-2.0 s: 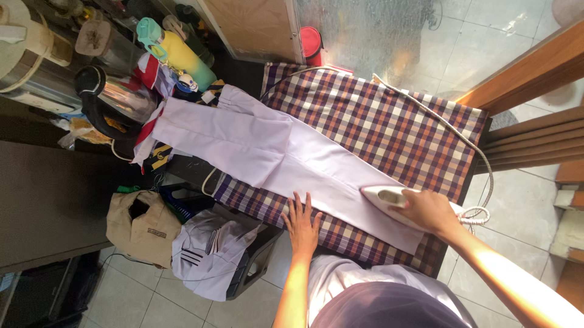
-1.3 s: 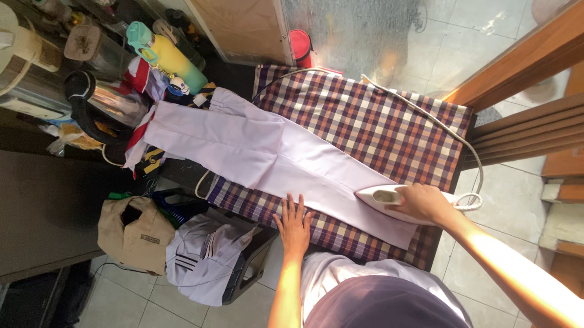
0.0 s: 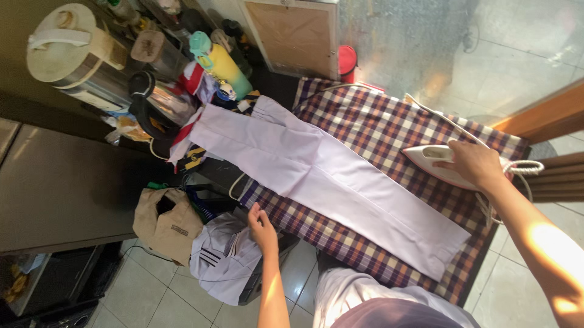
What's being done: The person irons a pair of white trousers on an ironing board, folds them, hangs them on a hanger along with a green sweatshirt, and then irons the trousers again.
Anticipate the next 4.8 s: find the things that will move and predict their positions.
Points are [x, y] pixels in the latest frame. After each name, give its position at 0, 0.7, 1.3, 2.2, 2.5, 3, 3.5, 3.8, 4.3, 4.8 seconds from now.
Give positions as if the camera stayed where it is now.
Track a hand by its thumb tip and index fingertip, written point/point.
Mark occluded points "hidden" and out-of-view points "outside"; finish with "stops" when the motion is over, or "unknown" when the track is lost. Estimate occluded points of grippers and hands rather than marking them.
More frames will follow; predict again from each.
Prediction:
white trousers: [324, 178] [324, 178] [321, 173] [341, 187] [338, 185] [343, 185] [338, 189] stops
left hand: [262, 212]/[256, 205] [229, 155]/[224, 152] [218, 142]/[213, 137] [376, 278]/[389, 263] [320, 215]/[326, 205] [255, 174]/[257, 164] [261, 116]/[265, 100] [273, 106]/[271, 105] [267, 107]/[268, 96] [235, 164]/[232, 168]
right hand: [432, 167]/[451, 152] [440, 216]/[448, 200] [421, 225]/[427, 218] [489, 252]/[450, 232] [438, 243]/[444, 238] [455, 238]/[470, 246] [457, 226]/[462, 233] [454, 228]/[454, 233] [450, 241]/[455, 244] [427, 279]/[434, 276]

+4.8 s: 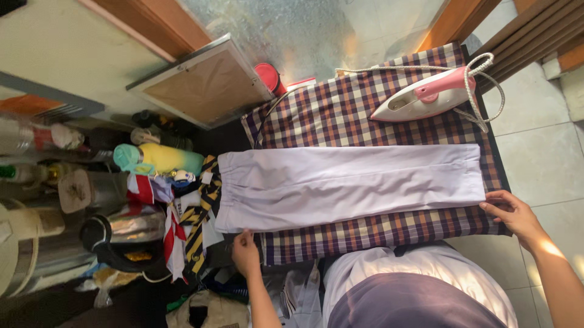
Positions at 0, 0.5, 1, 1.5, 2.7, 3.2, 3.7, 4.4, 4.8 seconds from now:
left hand: [246, 230]/[245, 235] [247, 224]/[248, 231] [317, 205]/[313, 188] [355, 177]/[353, 159] [345, 164]/[357, 150] [364, 171]/[366, 151] [383, 182]/[382, 161] [395, 234]/[394, 215] [403, 229]/[395, 216]
right hand: [483, 205]/[485, 199] [476, 205]/[480, 196] [423, 187]/[423, 167] [399, 182]/[402, 154] [445, 154]/[450, 142] [391, 191]/[396, 165] [433, 195]/[451, 167] [435, 200]/[427, 175] [442, 110]/[433, 87]

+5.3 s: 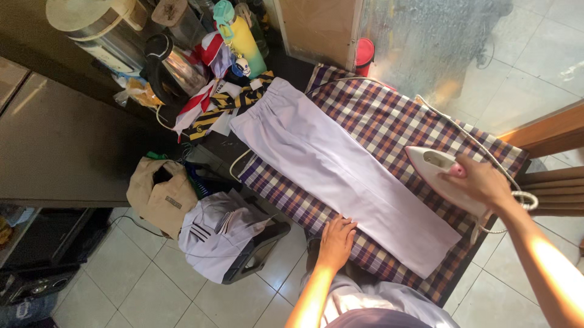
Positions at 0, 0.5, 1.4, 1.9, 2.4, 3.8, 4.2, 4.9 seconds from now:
pink and white iron: [449, 180] [406, 222] [405, 238] [395, 235] [390, 229] [422, 210] [421, 217] [421, 207]
left hand: [354, 232]/[354, 224] [355, 237]/[356, 222] [328, 200]/[323, 201] [338, 206]/[333, 209] stops
right hand: [443, 176]/[456, 165] [391, 223]/[408, 218] [395, 240]/[403, 231] [383, 233]/[394, 229] [380, 227]/[389, 224] [408, 206]/[422, 202] [411, 215]/[427, 209] [407, 196]/[425, 194]

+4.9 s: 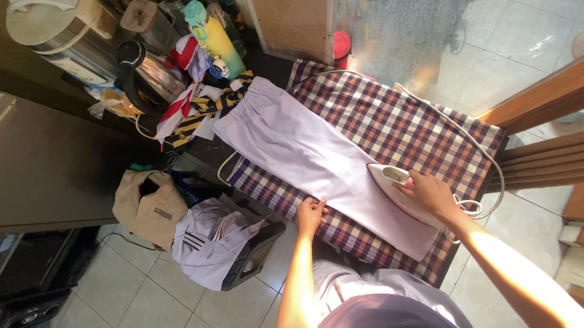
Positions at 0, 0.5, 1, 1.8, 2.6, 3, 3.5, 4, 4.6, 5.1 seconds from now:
pink and white iron: [407, 194] [369, 187] [367, 177] [364, 171] [337, 157] [329, 140] [329, 159] [326, 139] [308, 175] [310, 178]
left hand: [324, 200]/[321, 207] [322, 199]/[320, 207] [321, 200]/[320, 208] [320, 201]/[319, 207] [296, 185]/[294, 194] [293, 185]/[289, 194] [292, 185]/[287, 196] [288, 184]/[289, 192] [279, 179]/[278, 186] [278, 181]/[279, 188]
right hand: [394, 185]/[410, 182] [356, 185]/[371, 178] [354, 175]/[369, 167] [350, 164]/[362, 158] [328, 154]/[341, 147] [319, 133]/[337, 132] [325, 158]/[332, 152] [315, 129]/[330, 128] [302, 175]/[311, 171] [300, 176]/[312, 174]

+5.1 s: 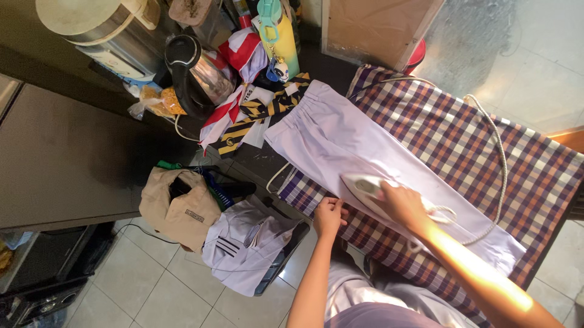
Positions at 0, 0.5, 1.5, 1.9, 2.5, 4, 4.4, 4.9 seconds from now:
pink and white iron: [381, 200] [364, 195] [382, 209] [345, 186] [434, 235] [402, 179] [400, 179] [402, 185]
left hand: [342, 198]/[341, 205] [316, 202]/[323, 205] [311, 195]/[315, 196] [303, 200]/[306, 200] [349, 214]/[348, 202] [348, 215]/[350, 206] [349, 211]/[346, 204] [356, 204]/[348, 176]
right hand: [370, 197]/[383, 195] [349, 195]/[363, 191] [375, 212]/[385, 208] [331, 185]/[343, 179] [434, 241]/[438, 237] [390, 170]/[402, 164] [395, 169]/[404, 169] [396, 180]/[407, 172]

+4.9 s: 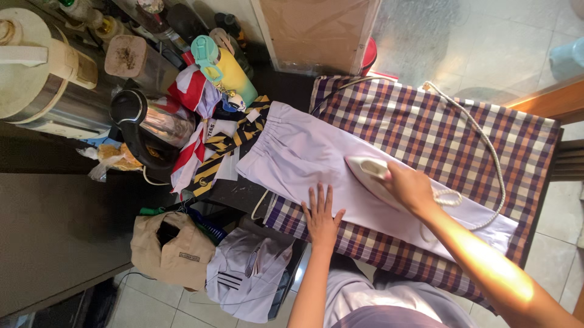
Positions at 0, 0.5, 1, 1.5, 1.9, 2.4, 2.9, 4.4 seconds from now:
pink and white iron: [384, 184] [372, 161] [445, 221] [421, 176] [463, 184] [489, 170] stops
left hand: [345, 211]/[330, 185] [346, 209]/[331, 184] [345, 211]/[330, 187] [346, 210]/[332, 186] [380, 235]/[380, 212] [453, 264]/[476, 248] [446, 247]/[458, 232] [223, 155]/[220, 142]
right hand: [377, 181]/[387, 169] [359, 153]/[375, 149] [444, 218]/[452, 211] [411, 169]/[426, 165] [452, 178]/[463, 169] [476, 165]/[488, 145] [479, 165]/[490, 145] [478, 169]/[495, 156]

